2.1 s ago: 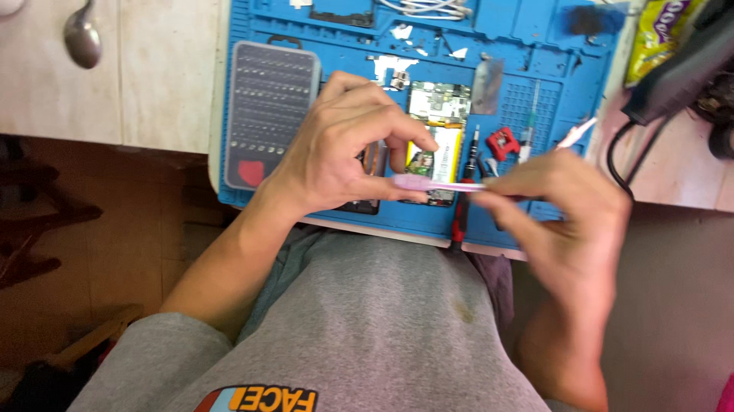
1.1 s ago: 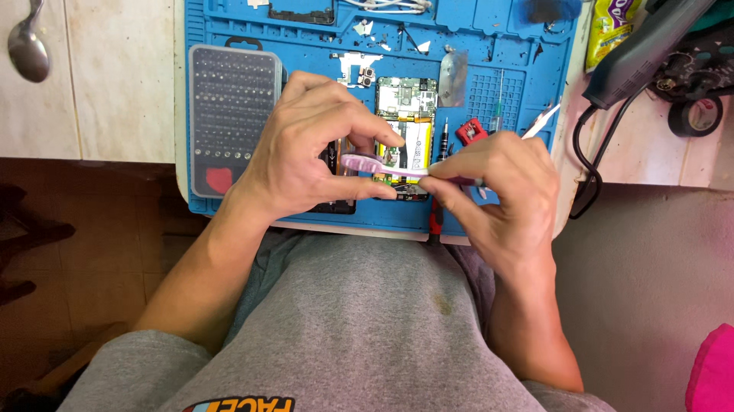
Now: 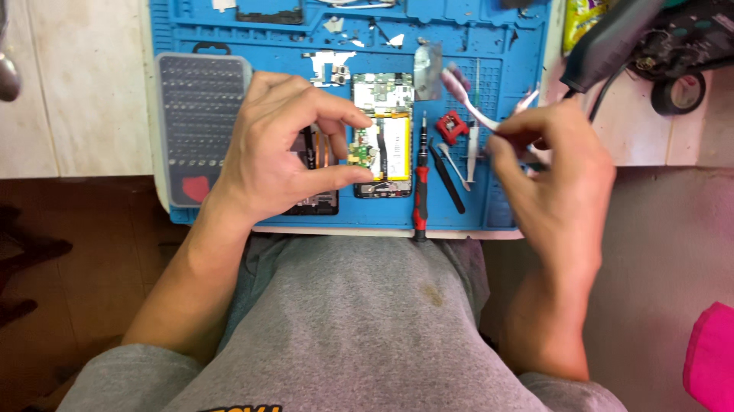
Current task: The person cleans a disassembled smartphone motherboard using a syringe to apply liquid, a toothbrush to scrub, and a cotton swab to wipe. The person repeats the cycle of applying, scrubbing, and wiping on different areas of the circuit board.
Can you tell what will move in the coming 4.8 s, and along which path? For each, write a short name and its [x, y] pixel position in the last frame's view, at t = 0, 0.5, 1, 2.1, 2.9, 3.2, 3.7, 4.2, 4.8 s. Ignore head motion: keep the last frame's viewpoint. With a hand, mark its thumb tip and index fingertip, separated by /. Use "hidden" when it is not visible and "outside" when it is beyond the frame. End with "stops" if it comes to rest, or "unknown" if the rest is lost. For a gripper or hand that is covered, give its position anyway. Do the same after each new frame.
small green circuit board: [360, 149] [362, 147] [362, 151] [360, 175] stops
white cotton swab: [454, 167] [454, 167] [454, 167] [397, 196] [385, 177] [388, 181] [391, 176] [389, 176] [382, 188]
left hand: [378, 176]/[362, 127] [377, 174]/[364, 124] [378, 175]/[363, 130] [376, 206]/[368, 152] stops
right hand: [498, 146]/[503, 135] [475, 143]/[490, 150] [461, 166]/[471, 175] [420, 204]/[419, 207] [401, 172]/[401, 180] [389, 187]/[405, 185] [395, 179]/[404, 178] [397, 176]/[403, 184] [384, 195]/[394, 191]

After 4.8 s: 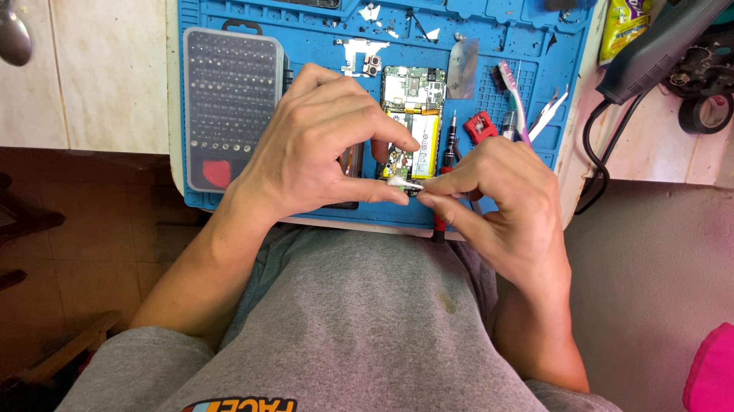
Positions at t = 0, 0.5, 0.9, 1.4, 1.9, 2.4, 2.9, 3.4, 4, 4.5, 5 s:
white cotton swab: [427, 189] [428, 181] [434, 170] [424, 176] [417, 192] [427, 179] [431, 181] [432, 192] [446, 168] [444, 160] [452, 154]
left hand: [415, 202]/[407, 146] [416, 201]/[410, 146] [416, 201]/[410, 146] [415, 202]/[407, 146] [417, 203]/[412, 150] [417, 197]/[412, 147] [419, 191]/[412, 145] [411, 205]/[410, 146] [411, 204]/[408, 145] [412, 201]/[411, 145] [412, 192]/[417, 135]
right hand: [421, 194]/[431, 192] [423, 182]/[433, 182] [432, 167]/[444, 169] [432, 170]/[430, 173] [420, 184]/[423, 194] [429, 178]/[429, 188] [437, 176]/[437, 191] [434, 191]/[438, 198] [451, 160]/[461, 174] [444, 151]/[451, 162] [454, 147]/[469, 161]

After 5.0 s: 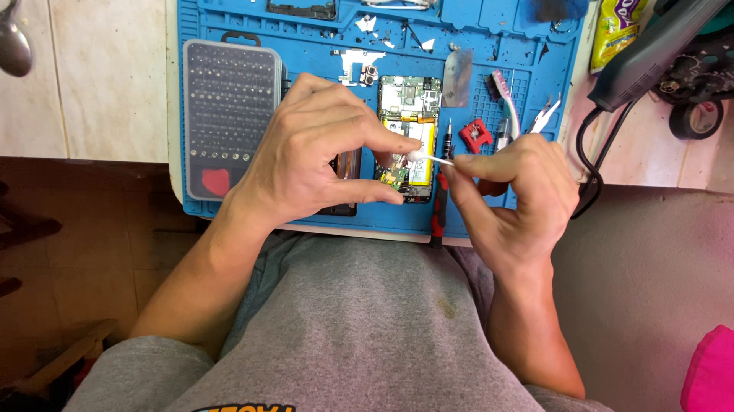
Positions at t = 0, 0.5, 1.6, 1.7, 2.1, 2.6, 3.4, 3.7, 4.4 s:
right hand: [450, 155]/[464, 169] [447, 161]/[451, 162] [456, 153]/[457, 171] [438, 167]/[446, 182] [436, 163]/[448, 177] [438, 164]/[449, 177] [437, 158]/[453, 173] [443, 160]/[456, 178] [418, 171]/[423, 169]

